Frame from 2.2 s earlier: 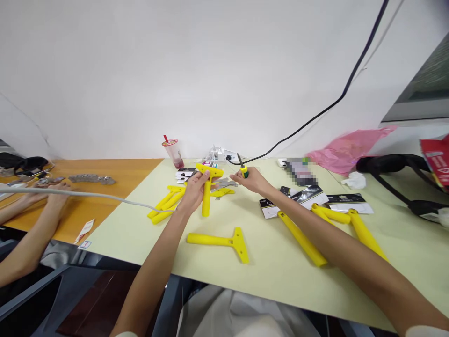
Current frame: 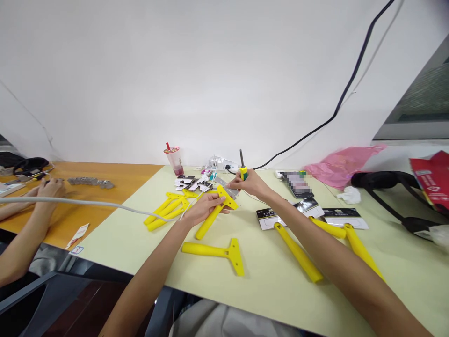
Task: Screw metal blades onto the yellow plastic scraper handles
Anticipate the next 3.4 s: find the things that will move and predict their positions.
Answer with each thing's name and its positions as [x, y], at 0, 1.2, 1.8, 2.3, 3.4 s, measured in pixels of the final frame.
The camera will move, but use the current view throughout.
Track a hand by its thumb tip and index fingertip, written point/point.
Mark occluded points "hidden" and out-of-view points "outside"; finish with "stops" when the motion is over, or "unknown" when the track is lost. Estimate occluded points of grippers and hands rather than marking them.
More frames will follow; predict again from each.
yellow plastic scraper handle: [214, 213] [212, 211] [212, 210] [210, 209] [203, 197]
yellow and green screwdriver: [243, 171] [239, 176] [240, 176] [240, 177] [230, 198]
left hand: [227, 197]/[231, 201] [224, 193]/[226, 196] [223, 192]/[225, 195] [221, 191]/[222, 193] [202, 178]/[201, 180]
right hand: [226, 187]/[242, 183] [224, 194]/[240, 186] [222, 193]/[239, 186] [221, 189]/[238, 187] [226, 205]/[235, 204]

